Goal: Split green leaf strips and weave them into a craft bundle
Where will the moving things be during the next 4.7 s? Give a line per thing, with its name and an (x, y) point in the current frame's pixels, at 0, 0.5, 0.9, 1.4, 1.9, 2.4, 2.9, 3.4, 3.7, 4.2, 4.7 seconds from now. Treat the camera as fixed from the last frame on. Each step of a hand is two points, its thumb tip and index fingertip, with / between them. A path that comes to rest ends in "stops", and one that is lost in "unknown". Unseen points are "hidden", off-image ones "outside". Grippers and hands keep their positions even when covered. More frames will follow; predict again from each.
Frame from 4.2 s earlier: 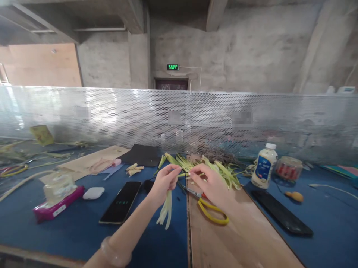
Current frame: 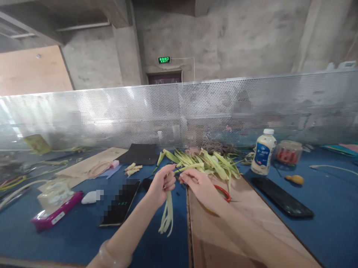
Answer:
bundle of pale green leaf strips: (168, 208) (168, 208) (166, 205) (168, 206) (167, 205) (160, 172) (170, 185) (174, 187) (174, 187) (174, 189) (175, 190)
thin black cord: (178, 174) (179, 176) (178, 172) (185, 174) (183, 172) (194, 180) (199, 195) (200, 210) (202, 208) (200, 212) (196, 209)
left hand: (175, 166)/(170, 174) (175, 165)/(174, 170) (177, 166)/(177, 169) (184, 173)/(183, 178) (180, 170)/(177, 177) (194, 183)/(196, 185) (197, 208)/(197, 208) (198, 217)/(198, 215) (197, 215)/(197, 215) (200, 222)/(198, 222) (200, 221)/(195, 222)
right hand: (183, 174)/(180, 181) (185, 172)/(183, 179) (186, 180)/(182, 180) (184, 165)/(182, 170) (188, 168)/(186, 172) (202, 181)/(199, 184) (209, 184)/(204, 182) (213, 211)/(209, 212) (207, 209)/(210, 214) (205, 202)/(205, 209) (201, 215)/(206, 215)

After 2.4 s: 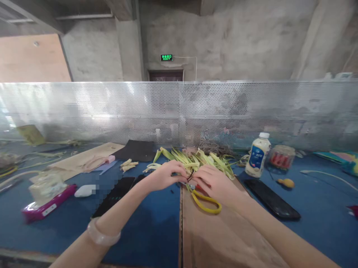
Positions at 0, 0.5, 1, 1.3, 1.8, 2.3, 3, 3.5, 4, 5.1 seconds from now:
bundle of pale green leaf strips: (156, 169) (165, 182) (168, 185) (168, 184) (168, 186) (169, 188) (170, 186) (177, 192) stops
thin black cord: (189, 178) (192, 193) (193, 207) (195, 206) (193, 209) (188, 206) (184, 206) (185, 206) (185, 209) (185, 209)
left hand: (188, 181)/(190, 183) (190, 206)/(189, 206) (190, 214)/(190, 213) (189, 213)/(189, 213) (192, 219)/(190, 219) (192, 219)/(187, 219) (189, 216)/(184, 216) (185, 212)/(183, 219) (186, 215)/(184, 218) (189, 216)/(189, 221)
right hand: (196, 179)/(193, 182) (203, 183)/(198, 181) (205, 209)/(201, 210) (199, 207)/(202, 212) (198, 200)/(197, 207) (193, 213)/(198, 213) (194, 212)/(196, 216) (189, 209)/(190, 212) (190, 209)/(192, 213) (193, 212)/(191, 217)

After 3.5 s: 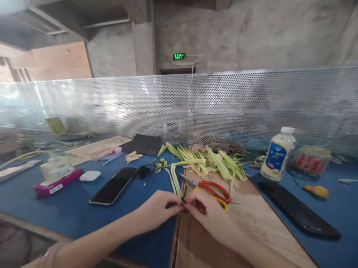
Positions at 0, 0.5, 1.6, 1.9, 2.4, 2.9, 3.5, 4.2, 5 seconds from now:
thin black cord: (183, 201) (184, 204) (184, 204) (184, 207) (185, 208) (184, 212) (185, 213) (184, 214) (186, 209)
left hand: (183, 208)/(180, 215) (184, 211)/(182, 214) (187, 213)/(187, 218) (189, 214)/(188, 218) (188, 214)/(189, 218) (186, 205)/(188, 219) (185, 207)/(187, 219) stops
right hand: (188, 205)/(189, 209) (189, 206)/(191, 209) (193, 209)/(189, 214) (191, 210)/(189, 215) (192, 210)/(190, 212) (194, 211)/(190, 212) (193, 211)/(189, 213) (190, 212)/(185, 218) (191, 211)/(187, 207)

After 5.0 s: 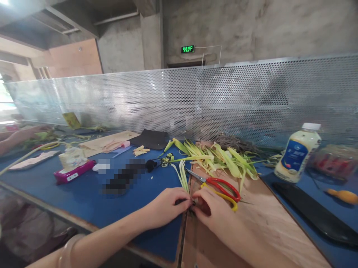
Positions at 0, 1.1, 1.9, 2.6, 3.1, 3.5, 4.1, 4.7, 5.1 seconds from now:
thin black cord: (193, 204) (192, 206) (193, 208) (195, 206) (196, 203) (196, 199) (195, 196) (195, 196) (197, 199)
left hand: (191, 202)/(192, 213) (189, 205)/(190, 206) (188, 205)/(191, 207) (188, 203)/(190, 205) (185, 198)/(186, 202) (182, 194)/(183, 197) (178, 190)/(177, 195) (174, 188)/(174, 196) (179, 191)/(179, 198)
right hand: (198, 206)/(194, 202) (195, 207)/(199, 210) (199, 210)/(205, 212) (207, 207)/(209, 212) (212, 204)/(213, 208) (219, 200)/(218, 205) (219, 199)/(219, 205) (222, 204)/(222, 206) (222, 205)/(222, 205)

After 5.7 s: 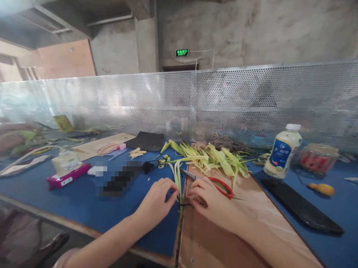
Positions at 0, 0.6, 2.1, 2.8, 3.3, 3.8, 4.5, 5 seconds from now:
bundle of pale green leaf strips: (178, 182) (179, 182) (176, 175) (177, 178) (178, 177) (179, 179) (178, 182) (179, 183)
thin black cord: (183, 204) (189, 200) (178, 188) (178, 191) (180, 191) (181, 194) (179, 200) (181, 200)
left hand: (176, 191)/(177, 195) (175, 186)/(175, 180) (175, 191)/(174, 188) (176, 191)/(175, 194) (175, 190)/(174, 194) (176, 196)/(176, 186) (173, 199)/(176, 201) (174, 199)/(174, 202)
right hand: (194, 199)/(191, 201) (189, 198)/(189, 203) (180, 187)/(177, 188) (180, 191)/(180, 193) (181, 193)/(179, 191) (188, 192)/(187, 194) (188, 204)/(183, 202) (191, 199)/(188, 205)

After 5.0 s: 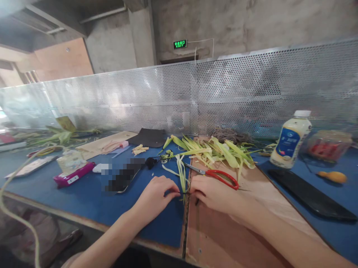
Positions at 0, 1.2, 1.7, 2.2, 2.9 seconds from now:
bundle of pale green leaf strips: (182, 176) (181, 172) (163, 189) (178, 198) (198, 191)
thin black cord: (185, 194) (185, 184) (179, 149) (192, 157) (192, 203)
left hand: (179, 193)/(178, 196) (177, 186)/(178, 188) (174, 143)/(171, 148) (191, 143)/(188, 146) (181, 204)/(183, 208)
right hand: (196, 192)/(193, 198) (192, 184)/(189, 187) (185, 155)/(184, 160) (194, 156)/(193, 161) (208, 206)/(199, 206)

